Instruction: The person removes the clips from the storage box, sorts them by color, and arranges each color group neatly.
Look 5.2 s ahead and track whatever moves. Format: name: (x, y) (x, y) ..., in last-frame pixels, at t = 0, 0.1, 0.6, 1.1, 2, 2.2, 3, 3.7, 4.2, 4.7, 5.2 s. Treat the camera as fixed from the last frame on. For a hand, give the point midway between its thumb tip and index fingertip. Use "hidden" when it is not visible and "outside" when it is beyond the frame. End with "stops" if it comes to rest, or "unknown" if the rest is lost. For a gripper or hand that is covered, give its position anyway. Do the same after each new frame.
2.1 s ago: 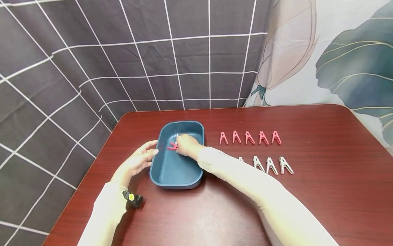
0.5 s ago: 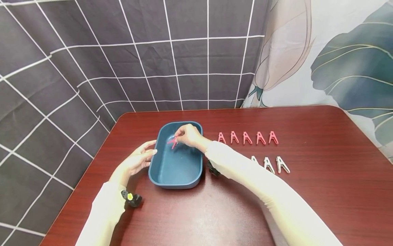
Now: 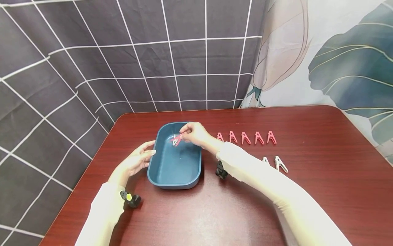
pink plastic clip: (178, 138) (179, 137) (189, 135) (209, 132) (248, 137) (257, 137) (281, 135) (284, 138) stops
right hand: (182, 135) (183, 134) (196, 130) (217, 127) (256, 130) (263, 129) (284, 127) (286, 132) (288, 131) (281, 126) (260, 120)

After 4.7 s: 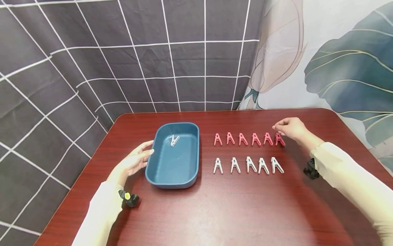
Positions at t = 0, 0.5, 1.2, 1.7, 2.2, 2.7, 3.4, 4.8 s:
right hand: (278, 127) (257, 121) (217, 121) (197, 124) (186, 131) (178, 136) (173, 143) (174, 141)

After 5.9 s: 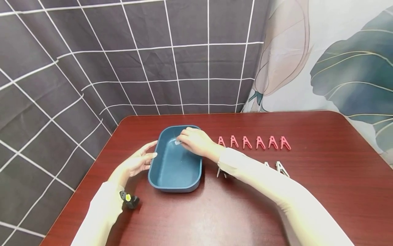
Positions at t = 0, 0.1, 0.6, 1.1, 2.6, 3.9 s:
white plastic clip: (177, 142) (179, 142) (187, 140) (203, 142) (265, 153) (298, 168)
right hand: (181, 141) (182, 141) (191, 140) (206, 141) (270, 153) (301, 166)

